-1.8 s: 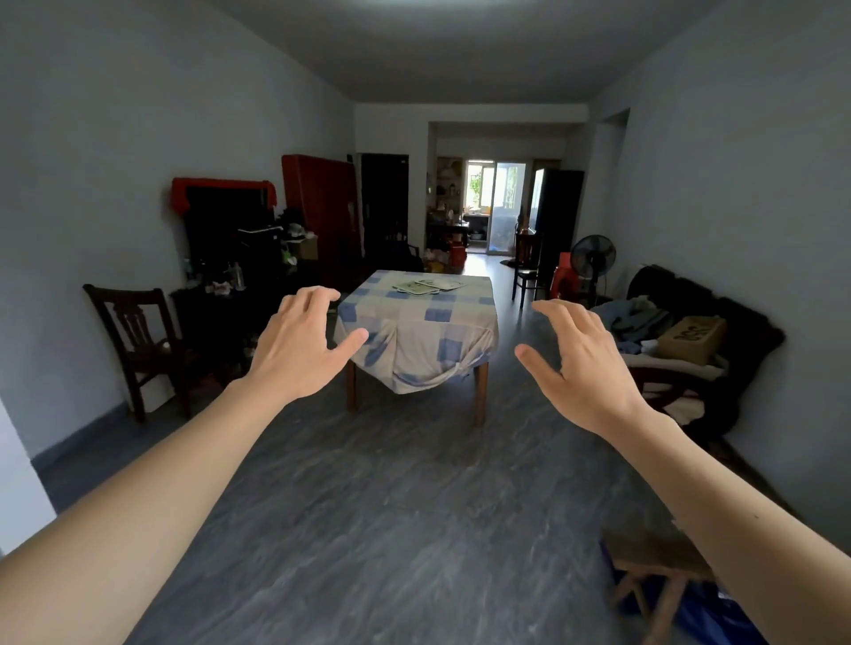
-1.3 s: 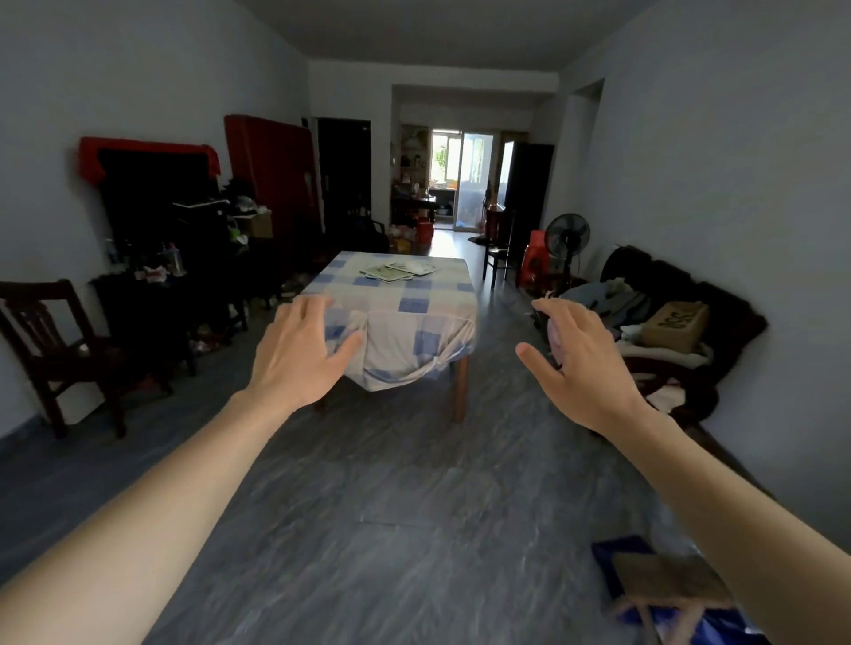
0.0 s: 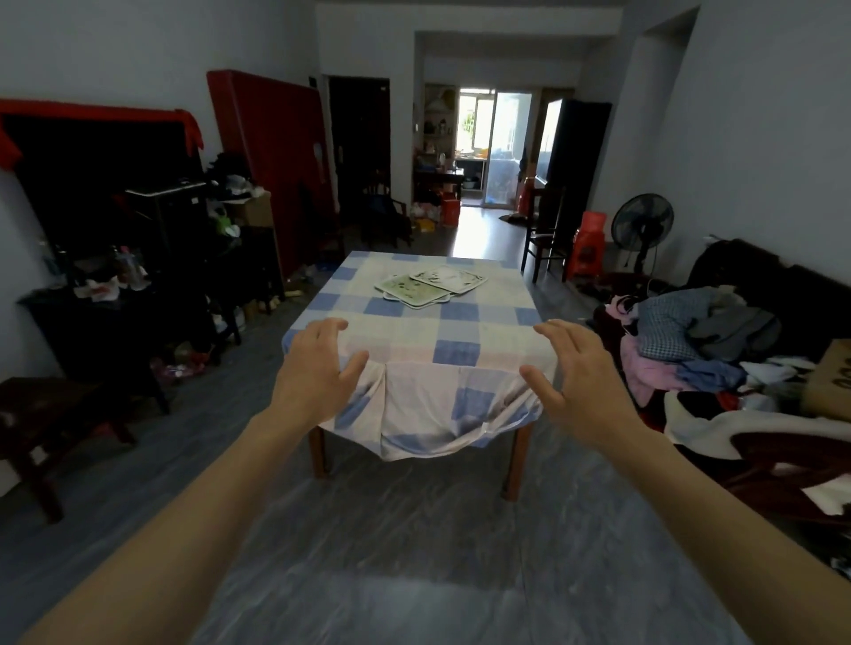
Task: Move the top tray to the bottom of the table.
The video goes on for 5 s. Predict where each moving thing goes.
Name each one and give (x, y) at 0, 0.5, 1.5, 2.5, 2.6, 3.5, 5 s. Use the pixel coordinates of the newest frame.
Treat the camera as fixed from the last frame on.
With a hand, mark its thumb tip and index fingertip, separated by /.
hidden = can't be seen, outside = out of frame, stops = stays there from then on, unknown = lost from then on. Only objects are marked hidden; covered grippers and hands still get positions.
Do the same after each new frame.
white floral tray lettered "BeauTiful": (448, 281) (448, 281) (448, 281) (448, 281) (448, 281) (447, 278) (426, 269)
left hand: (363, 349)/(343, 323) (395, 297)/(383, 280) (401, 230)/(395, 219) (423, 254)/(421, 249) (425, 255)/(423, 251) (427, 282)/(434, 279) (410, 265)/(410, 263)
right hand: (525, 368)/(539, 329) (480, 301)/(492, 280) (455, 233)/(462, 220) (461, 253)/(466, 248) (460, 256)/(465, 251) (445, 289)/(449, 282) (444, 269)/(445, 269)

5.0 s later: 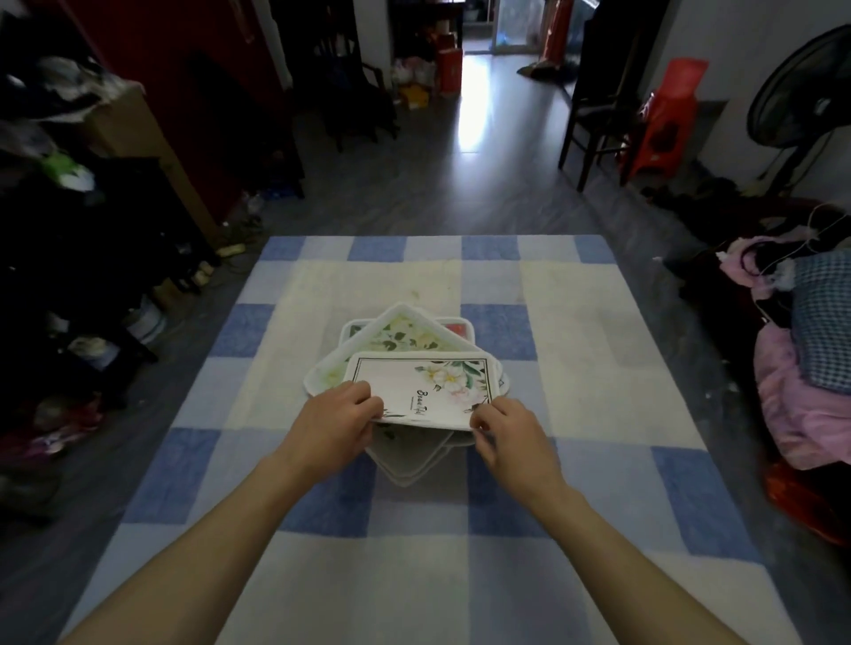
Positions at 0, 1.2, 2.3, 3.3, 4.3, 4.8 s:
white floral tray lettered "BeauTiful": (422, 388) (408, 546) (411, 554) (426, 538) (400, 520) (408, 573)
left hand: (370, 428)/(372, 420) outside (317, 522)/(349, 513) (314, 527)/(322, 521) (307, 626)/(319, 616) outside
right hand: (477, 429)/(480, 429) outside (351, 593)/(379, 570) (316, 640)/(335, 610) outside outside

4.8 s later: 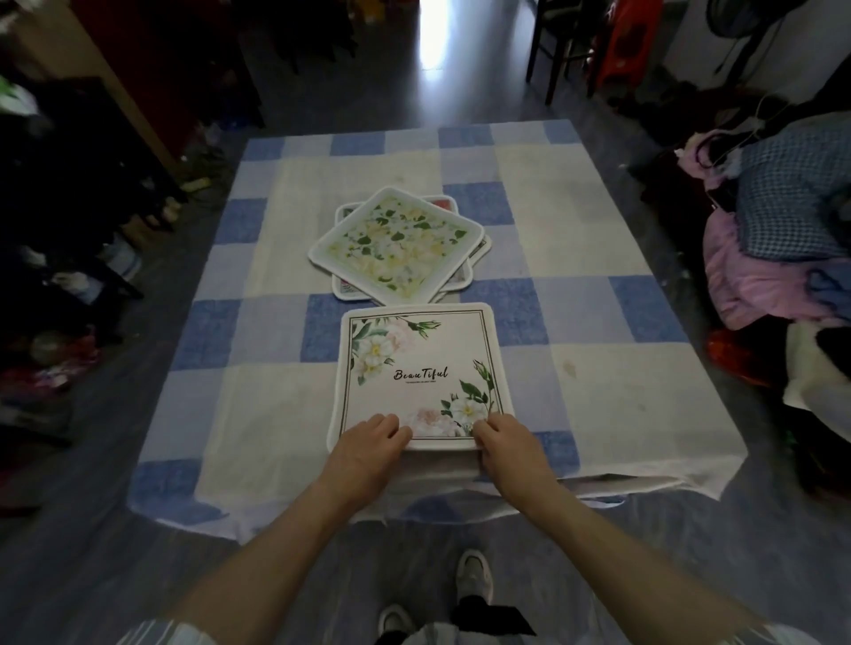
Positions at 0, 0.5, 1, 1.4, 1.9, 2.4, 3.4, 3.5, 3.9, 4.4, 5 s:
white floral tray lettered "BeauTiful": (420, 375) (418, 404) stops
green and yellow floral tray: (398, 243) (398, 243) (398, 243) (398, 243) (398, 243) (398, 243) (394, 245) (395, 244) (398, 225) stops
left hand: (387, 467)/(394, 450) (373, 517)/(383, 498) (356, 519)/(359, 490) (383, 479)/(371, 458) (348, 364)/(341, 352) (343, 306)/(343, 297) (373, 287)/(384, 284) (375, 285)/(383, 281) (376, 268)/(378, 262) (371, 290)/(369, 286) (356, 322)/(357, 322)
right hand: (494, 474)/(485, 451) (481, 490)/(475, 487) (480, 492)/(480, 476) (459, 481)/(476, 457) (451, 364)/(456, 342) (445, 314)/(444, 297) (430, 287)/(425, 276) (430, 284)/(427, 273) (434, 268)/(433, 254) (448, 286)/(443, 276) (467, 318)/(465, 319)

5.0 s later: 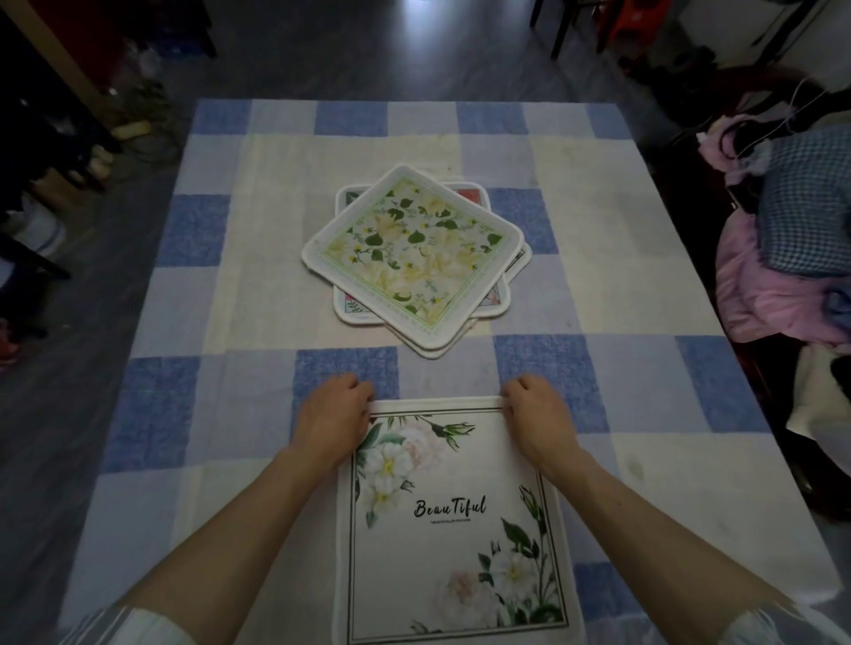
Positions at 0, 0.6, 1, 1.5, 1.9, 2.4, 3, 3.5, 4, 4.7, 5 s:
white floral tray lettered "BeauTiful": (451, 512) (447, 481) (447, 480) (449, 486) (450, 486) (449, 482) (448, 482) (448, 490) stops
left hand: (366, 405)/(367, 401) (367, 371)/(361, 373) (375, 394)/(367, 369) (370, 470)/(360, 441) (394, 603)/(369, 546) (393, 637)/(369, 569) (371, 633)/(359, 583) (368, 624)/(344, 556) (391, 559)/(367, 494) (705, 593)/(681, 526) (808, 556)/(783, 491)
right hand: (513, 401)/(509, 399) (518, 372)/(513, 376) (499, 388)/(504, 371) (529, 456)/(541, 424) (523, 592)/(537, 527) (527, 631)/(536, 562) (525, 632)/(535, 585) (518, 618)/(538, 550) (565, 614)/(601, 549) outside outside

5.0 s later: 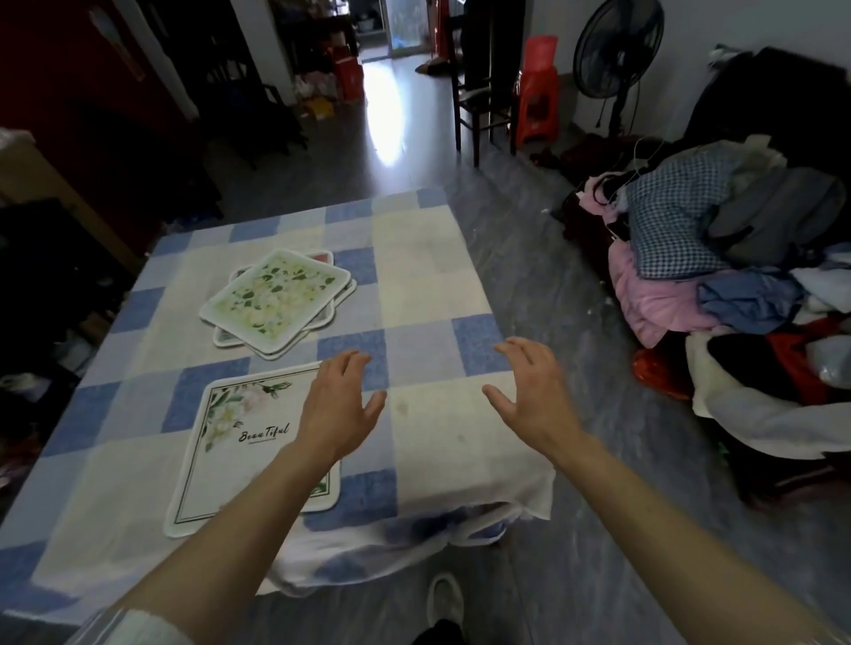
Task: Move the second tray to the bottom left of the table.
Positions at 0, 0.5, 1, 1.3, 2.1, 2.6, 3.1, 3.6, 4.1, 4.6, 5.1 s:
green and yellow floral tray: (275, 299) (275, 299) (275, 299) (275, 299) (275, 299) (275, 299) (275, 299) (281, 299) (281, 301) (291, 294) (323, 280)
left hand: (382, 390)/(367, 355) (424, 311)/(406, 289) (451, 275)/(429, 260) (468, 258)/(443, 248) (394, 259)/(374, 260) (368, 263)/(348, 269) (347, 254)/(324, 259) (348, 262)/(331, 271) (336, 263)/(331, 271) (334, 258)/(331, 257) (373, 262)/(365, 255)
right hand: (486, 387)/(500, 347) (511, 303)/(515, 269) (524, 253)/(520, 229) (533, 228)/(524, 207) (426, 205)/(413, 190) (382, 225)/(364, 219) (355, 234)/(332, 231) (344, 258)/(322, 260) (335, 263)/(323, 265) (331, 251)/(329, 249) (363, 233)/(362, 230)

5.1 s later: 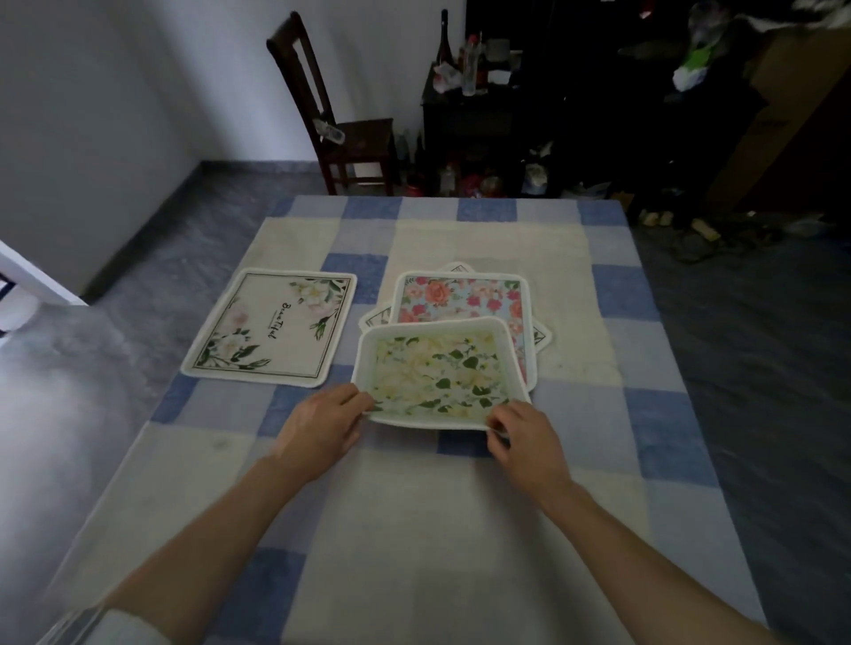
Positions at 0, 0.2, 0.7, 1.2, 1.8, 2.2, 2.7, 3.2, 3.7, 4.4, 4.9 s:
green and yellow floral tray: (439, 374) (434, 400) (428, 477) (420, 523) (425, 520) (429, 516) (430, 515) (415, 517) stops
left hand: (353, 428)/(362, 417) (338, 468)/(349, 457) (307, 569)/(318, 558) (290, 637)/(296, 625) (318, 644)/(317, 567) (337, 632)/(324, 571) (322, 547)/(325, 532) (299, 547)/(306, 541) outside/(328, 584) outside/(322, 595) outside/(316, 595)
right hand: (492, 436)/(494, 433) (487, 477)/(488, 470) (467, 601)/(467, 588) outside outside/(498, 619) outside/(508, 594) (466, 629)/(508, 575) (446, 636)/(490, 579) outside/(476, 578) outside/(477, 595) outside/(476, 597)

